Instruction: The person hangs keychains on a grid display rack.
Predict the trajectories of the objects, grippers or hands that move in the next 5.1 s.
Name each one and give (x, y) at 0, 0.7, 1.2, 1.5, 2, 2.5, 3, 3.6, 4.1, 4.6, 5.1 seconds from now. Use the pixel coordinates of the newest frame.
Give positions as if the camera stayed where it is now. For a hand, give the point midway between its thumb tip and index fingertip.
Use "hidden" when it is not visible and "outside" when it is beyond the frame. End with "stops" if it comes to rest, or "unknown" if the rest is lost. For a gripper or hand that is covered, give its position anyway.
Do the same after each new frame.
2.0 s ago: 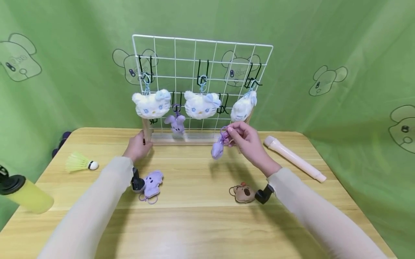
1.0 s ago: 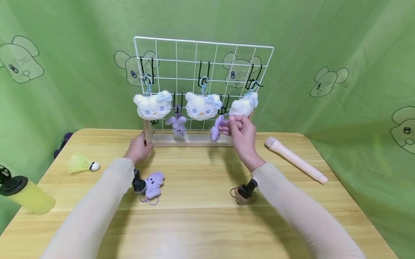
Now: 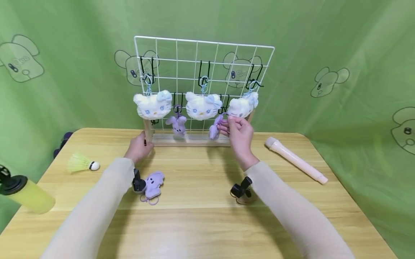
purple plush bunny keychain: (154, 185) (154, 185) (154, 185) (154, 185) (154, 185) (154, 185) (148, 182) (150, 184) (153, 183) (172, 186) (183, 179)
right hand: (237, 118) (233, 115) (233, 117) (234, 123) (217, 142) (175, 186) (163, 187) (170, 195) (177, 183) (186, 168) (191, 158)

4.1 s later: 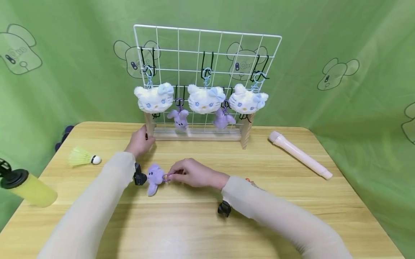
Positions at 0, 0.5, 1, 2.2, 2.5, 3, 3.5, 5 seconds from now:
purple plush bunny keychain: (155, 178) (175, 181) (185, 174) (166, 145) (159, 141) (158, 138) (157, 133) (160, 131)
right hand: (179, 178) (189, 163) (194, 153) (179, 124) (172, 121) (172, 116) (171, 114) (242, 168)

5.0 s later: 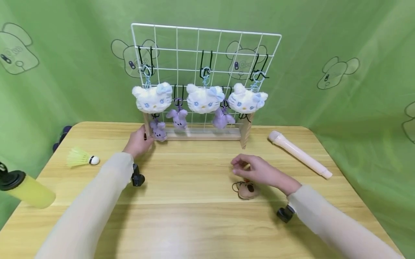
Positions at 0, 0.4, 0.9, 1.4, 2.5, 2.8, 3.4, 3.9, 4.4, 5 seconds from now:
brown plush capybara keychain: (247, 190) (247, 188) (246, 189) (243, 189) (252, 198) (247, 185) (253, 144) (247, 137) (243, 135) (242, 136)
right hand: (241, 168) (247, 186) (249, 190) (243, 190) (245, 185) (248, 168) (264, 130) (261, 123) (259, 120) (257, 121)

